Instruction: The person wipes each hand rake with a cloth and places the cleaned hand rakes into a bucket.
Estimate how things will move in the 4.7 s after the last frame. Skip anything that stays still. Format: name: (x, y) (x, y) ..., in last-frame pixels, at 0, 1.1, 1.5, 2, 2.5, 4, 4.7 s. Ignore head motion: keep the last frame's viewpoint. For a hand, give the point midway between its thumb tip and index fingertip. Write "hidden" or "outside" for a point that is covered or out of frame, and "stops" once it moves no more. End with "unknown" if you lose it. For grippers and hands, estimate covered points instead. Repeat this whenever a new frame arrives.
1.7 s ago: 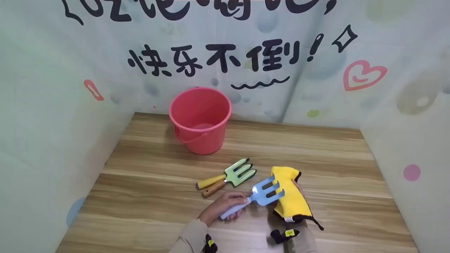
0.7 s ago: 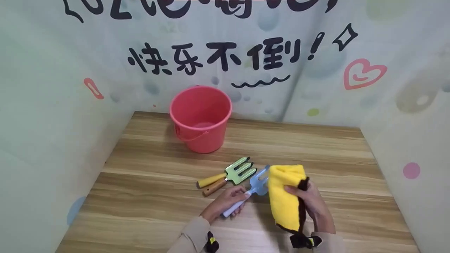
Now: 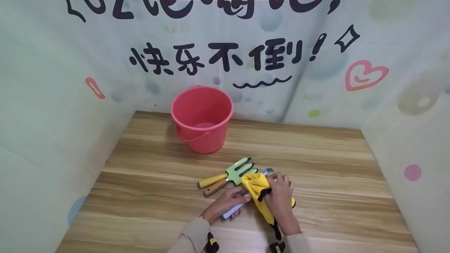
light blue hand rake: (246, 197) (253, 196) (251, 193) (245, 195) (247, 198) (250, 191) (247, 172)
yellow cloth with black trim: (260, 193) (276, 191) (303, 185) (263, 196) (259, 191) (305, 186) (292, 192)
left hand: (249, 192) (248, 197) (247, 193) (248, 189) (247, 194) (246, 191) (243, 172)
right hand: (265, 179) (277, 178) (302, 176) (269, 184) (264, 179) (308, 170) (302, 181)

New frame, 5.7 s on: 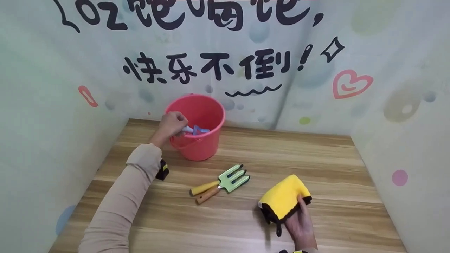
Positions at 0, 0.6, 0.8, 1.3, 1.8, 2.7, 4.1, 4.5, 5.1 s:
light blue hand rake: (195, 131) (179, 129) stops
green hand rake with wooden handle: (223, 186) (223, 186) (223, 186) (224, 188) (224, 187) (242, 189) (241, 192) (242, 192) (241, 185)
yellow cloth with black trim: (283, 199) (284, 199) (284, 198) (283, 198) (282, 198) (258, 206) (264, 199) (278, 206) (250, 204)
left hand: (185, 118) (176, 111) (193, 144) (214, 189) (222, 187) (244, 192) (243, 196) (242, 195) (242, 190)
right hand: (293, 187) (294, 187) (293, 186) (292, 186) (291, 186) (259, 187) (268, 179) (281, 182) (251, 184)

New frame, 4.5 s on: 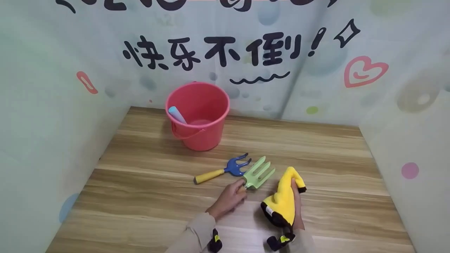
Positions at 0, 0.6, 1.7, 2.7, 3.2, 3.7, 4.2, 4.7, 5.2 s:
green hand rake with wooden handle: (247, 184) (246, 177) (247, 184) (245, 172) (248, 170) (245, 178) (248, 182) (245, 180) (246, 174)
yellow cloth with black trim: (283, 197) (255, 194) (266, 188) (255, 198) (255, 195) (256, 192) (264, 187) (268, 188) (256, 194)
right hand: (287, 173) (256, 174) (272, 168) (251, 175) (254, 173) (259, 169) (270, 163) (274, 168) (256, 170)

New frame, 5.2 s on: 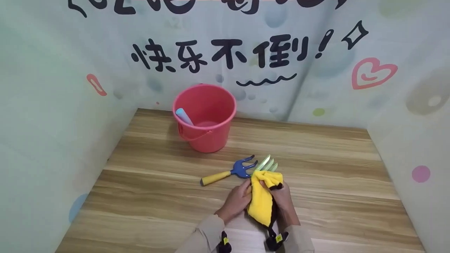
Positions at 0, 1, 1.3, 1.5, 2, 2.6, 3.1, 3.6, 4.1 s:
green hand rake with wooden handle: (252, 176) (256, 185) (249, 180) (248, 178) (251, 180) (255, 182) stops
yellow cloth with black trim: (263, 197) (286, 192) (278, 186) (270, 187) (267, 194) (279, 189) (296, 187) (267, 195) (271, 194)
right hand: (262, 173) (293, 170) (288, 170) (276, 172) (272, 178) (289, 171) (302, 170) (272, 175) (277, 177)

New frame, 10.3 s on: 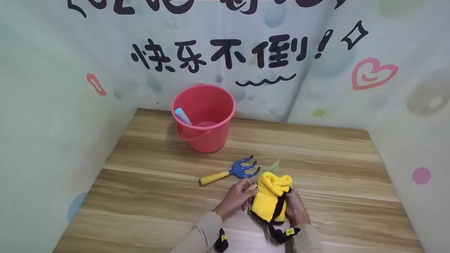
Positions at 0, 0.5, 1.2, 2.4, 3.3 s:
yellow cloth with black trim: (271, 197) (268, 190) (285, 181) (265, 186) (298, 175)
right hand: (275, 180) (277, 176) (293, 167) (269, 169) (300, 159)

